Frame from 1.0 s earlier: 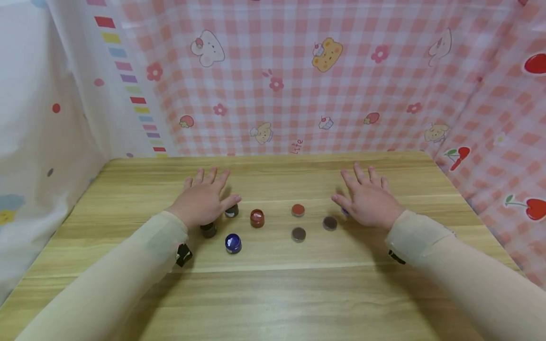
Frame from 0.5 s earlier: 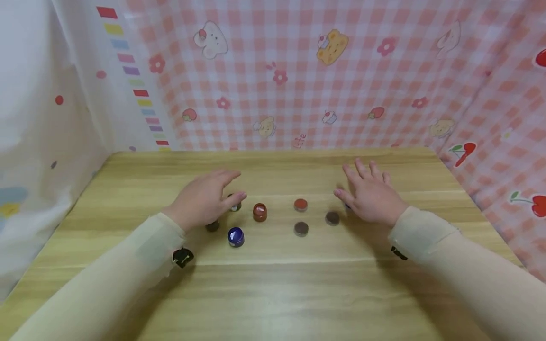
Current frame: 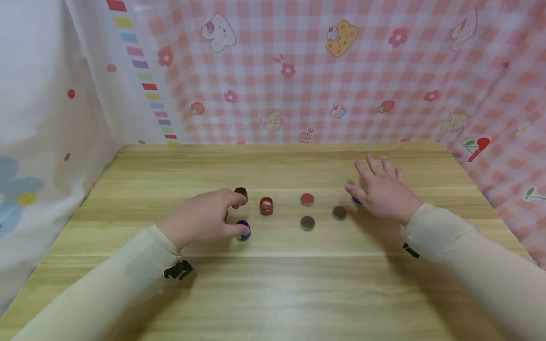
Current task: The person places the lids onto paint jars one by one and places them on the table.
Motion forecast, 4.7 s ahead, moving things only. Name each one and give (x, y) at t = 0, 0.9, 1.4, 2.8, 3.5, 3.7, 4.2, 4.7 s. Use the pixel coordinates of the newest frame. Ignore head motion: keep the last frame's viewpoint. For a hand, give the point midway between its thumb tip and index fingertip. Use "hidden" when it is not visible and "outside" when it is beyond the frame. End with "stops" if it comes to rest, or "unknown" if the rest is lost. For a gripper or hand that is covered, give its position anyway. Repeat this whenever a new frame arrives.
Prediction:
blue paint jar: (243, 230) (242, 228) (242, 227) (254, 221) (269, 217) (273, 217) (282, 216) (283, 218)
blue jar lid: (357, 200) (357, 200) (358, 198) (355, 190) (319, 196) (308, 201) (296, 208) (294, 212)
left hand: (248, 215) (246, 232) (246, 231) (260, 225) (272, 221) (275, 221) (284, 220) (286, 222)

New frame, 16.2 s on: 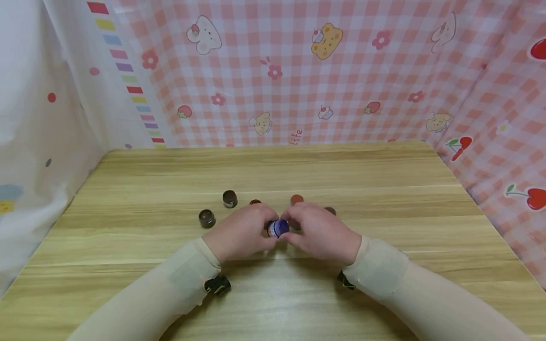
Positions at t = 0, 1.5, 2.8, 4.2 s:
blue paint jar: (274, 229) (270, 229) (249, 227) (247, 232)
blue jar lid: (282, 226) (277, 227) (250, 224) (246, 226)
left hand: (275, 234) (271, 233) (251, 228) (256, 220)
right hand: (279, 229) (273, 229) (320, 185) (331, 179)

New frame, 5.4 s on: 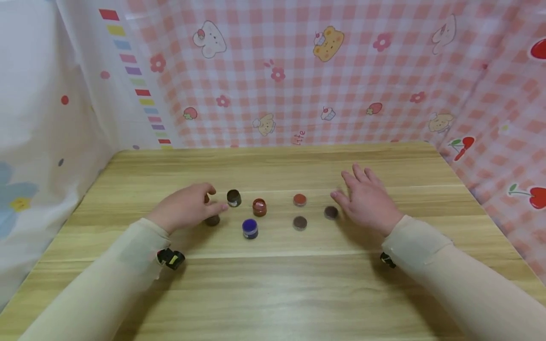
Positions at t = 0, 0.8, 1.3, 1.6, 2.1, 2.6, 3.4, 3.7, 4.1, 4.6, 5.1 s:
brown paint jar: (212, 219) (211, 212) (212, 213) (211, 211) (212, 208) (218, 207) (221, 209) (223, 209) (226, 210) (236, 215) (239, 213)
brown jar lid: (331, 212) (331, 212) (331, 212) (331, 212) (330, 212) (331, 212) (330, 214) (331, 213) (327, 207) (316, 207) (308, 208)
left hand: (223, 199) (219, 216) (219, 217) (218, 216) (219, 212) (225, 210) (228, 210) (230, 211) (233, 212) (242, 216) (246, 215)
right hand: (334, 182) (332, 184) (331, 188) (329, 191) (325, 202) (325, 214) (328, 214) (329, 215) (325, 211) (313, 211) (305, 213)

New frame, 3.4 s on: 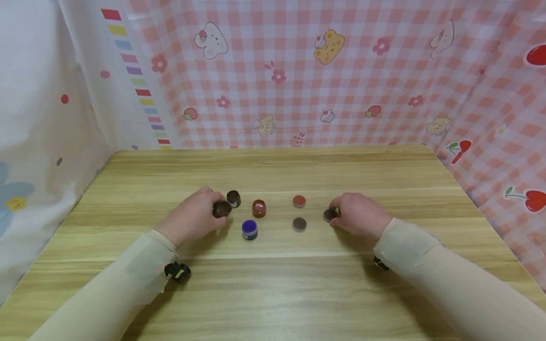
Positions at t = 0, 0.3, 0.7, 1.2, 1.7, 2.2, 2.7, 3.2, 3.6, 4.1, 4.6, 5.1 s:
brown paint jar: (221, 209) (223, 210) (226, 211) (236, 215) (240, 214) (250, 218) (259, 223) (266, 229) (268, 231) (271, 233) stops
brown jar lid: (329, 215) (330, 215) (326, 209) (316, 208) (308, 209) (296, 212) (291, 216) (289, 220) (287, 224) (284, 227) (283, 229) (281, 230)
left hand: (228, 211) (229, 211) (233, 213) (241, 217) (245, 216) (256, 220) (261, 227) (267, 232) (270, 234) (272, 238) stops
right hand: (327, 216) (328, 217) (324, 213) (312, 212) (305, 215) (293, 218) (288, 221) (287, 224) (283, 228) (283, 231) stops

